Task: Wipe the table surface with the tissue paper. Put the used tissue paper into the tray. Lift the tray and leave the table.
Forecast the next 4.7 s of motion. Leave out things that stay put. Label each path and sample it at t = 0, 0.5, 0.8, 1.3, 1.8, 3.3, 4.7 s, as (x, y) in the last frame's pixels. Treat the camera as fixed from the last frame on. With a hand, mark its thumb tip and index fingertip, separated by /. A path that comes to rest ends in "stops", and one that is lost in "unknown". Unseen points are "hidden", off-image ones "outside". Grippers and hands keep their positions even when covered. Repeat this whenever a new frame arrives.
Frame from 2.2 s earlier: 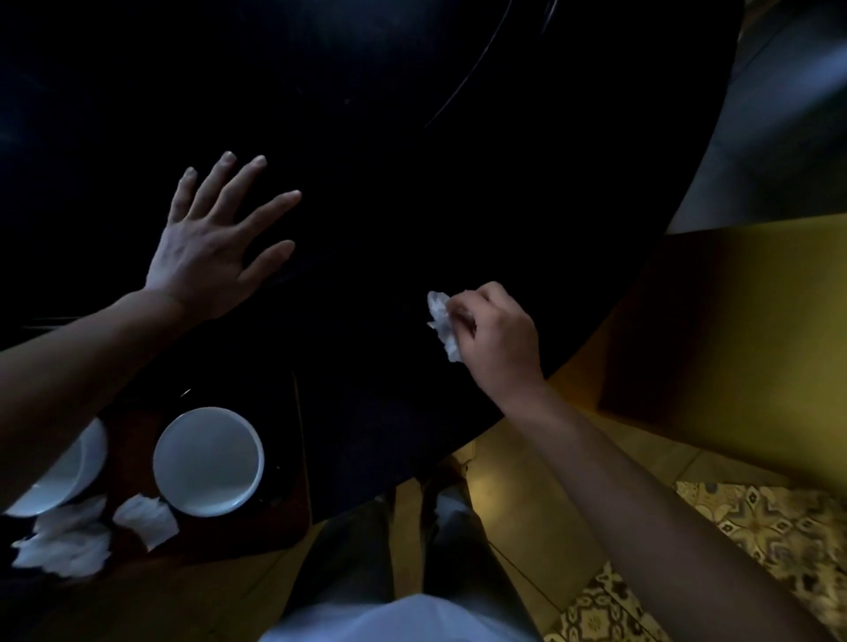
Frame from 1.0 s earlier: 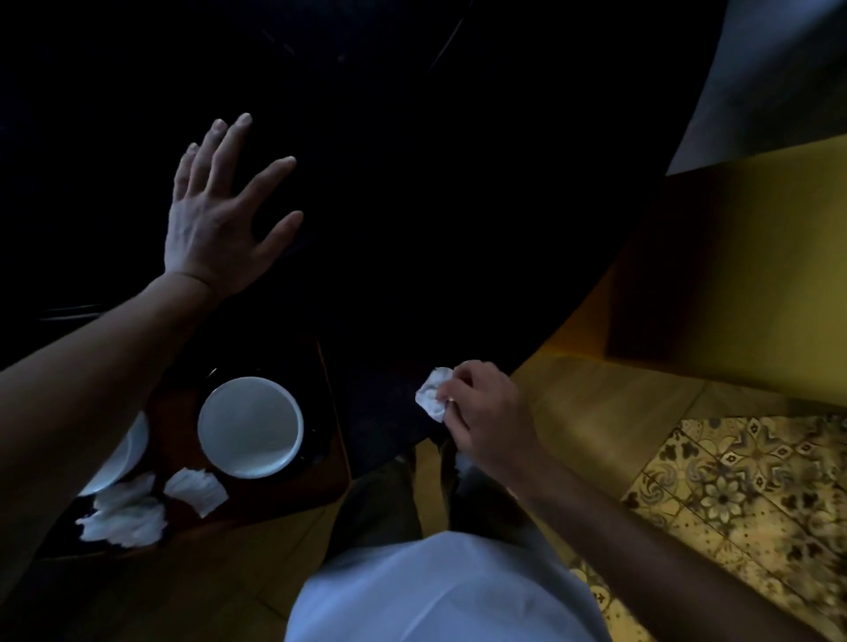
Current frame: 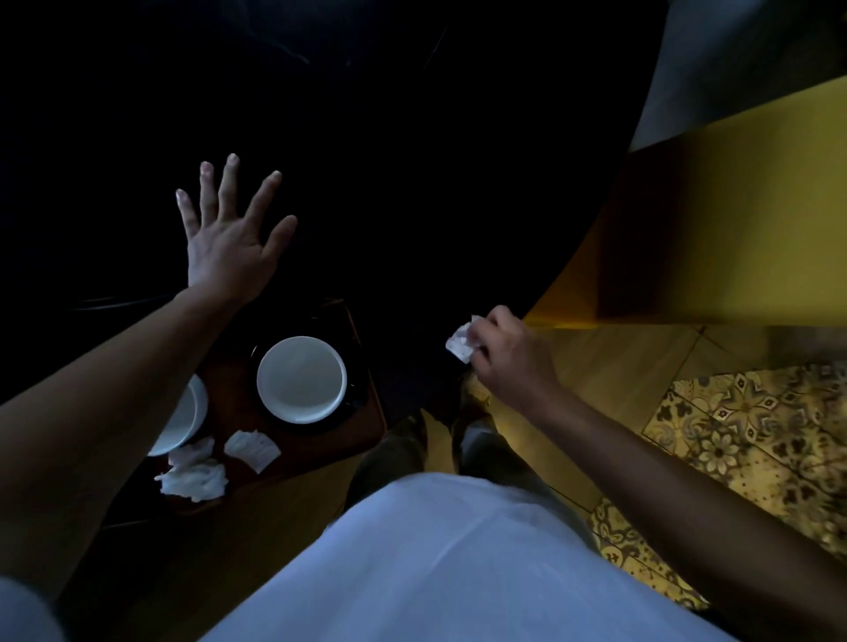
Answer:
crumpled white tissue: (463, 342) (479, 350) (460, 295) (251, 387) (202, 392) (227, 386) (209, 393)
left hand: (289, 222)/(269, 175) (292, 224)/(275, 177) (209, 258)/(218, 235) (5, 461)/outside (90, 436)/(49, 410) (151, 472)/(130, 442) (115, 478)/(111, 442)
right hand: (477, 345)/(473, 335) (490, 349)/(487, 344) (472, 286)/(468, 279) (247, 377)/(250, 363) (192, 372)/(197, 368) (375, 399)/(388, 366) (372, 421)/(372, 375)

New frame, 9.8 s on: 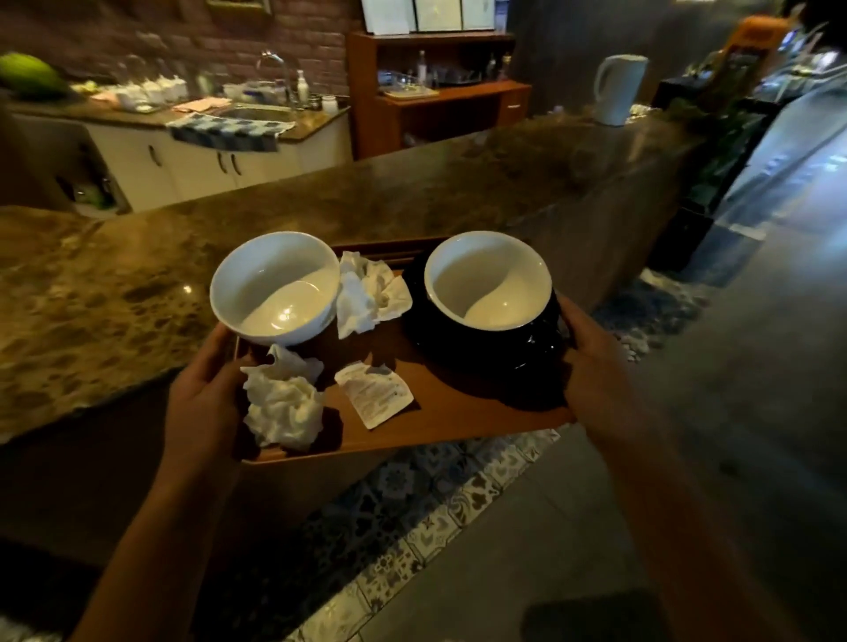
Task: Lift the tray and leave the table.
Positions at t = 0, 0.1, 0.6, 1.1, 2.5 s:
crumpled white tissue: (369, 293) (358, 278) (222, 257) (73, 219) (48, 241)
brown serving tray with dishes: (401, 349) (392, 331) (258, 301) (111, 258) (68, 264)
left hand: (251, 356)/(252, 314) (245, 346)/(244, 299) (111, 328)/(95, 294) outside outside
right hand: (537, 325)/(537, 281) (517, 301)/(514, 258) (377, 262)/(371, 229) (222, 223)/(222, 197) (147, 245)/(144, 224)

